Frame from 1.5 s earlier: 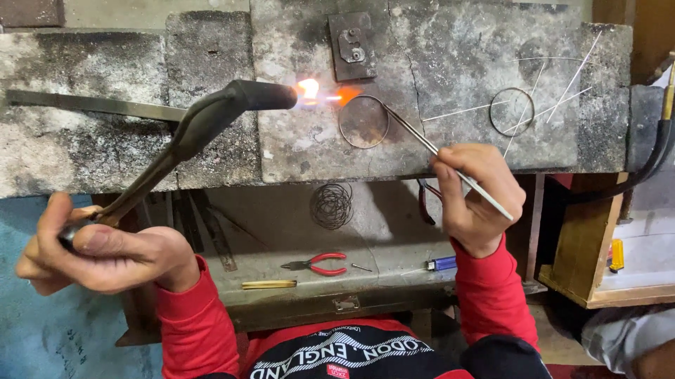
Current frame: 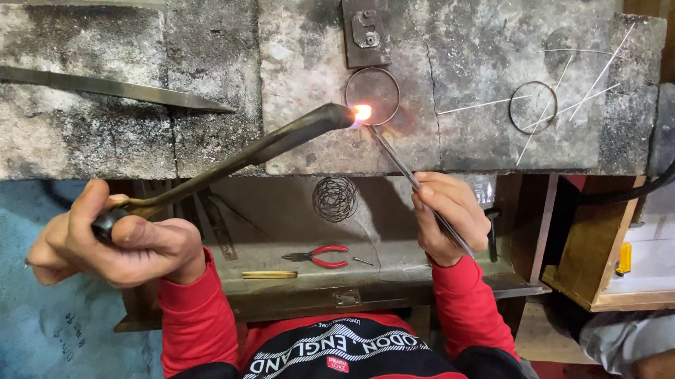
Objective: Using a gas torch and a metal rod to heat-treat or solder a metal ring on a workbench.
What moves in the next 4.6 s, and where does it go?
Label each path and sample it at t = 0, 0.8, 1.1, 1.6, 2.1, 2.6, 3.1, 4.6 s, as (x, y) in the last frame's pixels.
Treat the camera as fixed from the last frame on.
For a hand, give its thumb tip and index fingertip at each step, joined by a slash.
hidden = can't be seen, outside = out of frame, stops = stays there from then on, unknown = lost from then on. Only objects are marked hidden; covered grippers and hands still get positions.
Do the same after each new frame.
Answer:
gas torch: (232, 164) (219, 143) (227, 139) (222, 150) (224, 157) (236, 165) (222, 154) (226, 161)
left hand: (119, 229)/(99, 184) (118, 222)/(87, 177) (126, 218)/(94, 171) (119, 224)/(86, 180) (116, 228)/(87, 184) (126, 228)/(99, 180) (114, 225)/(84, 180) (122, 228)/(91, 179)

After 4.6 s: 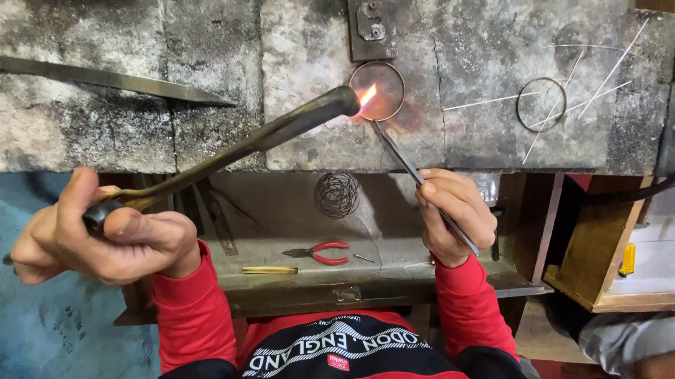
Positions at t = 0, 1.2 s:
gas torch: (227, 156) (257, 111)
long metal tweezers: (425, 187) (442, 193)
left hand: (119, 224)/(88, 172) (150, 190)/(123, 139)
right hand: (422, 192)/(423, 191) (441, 199)/(448, 190)

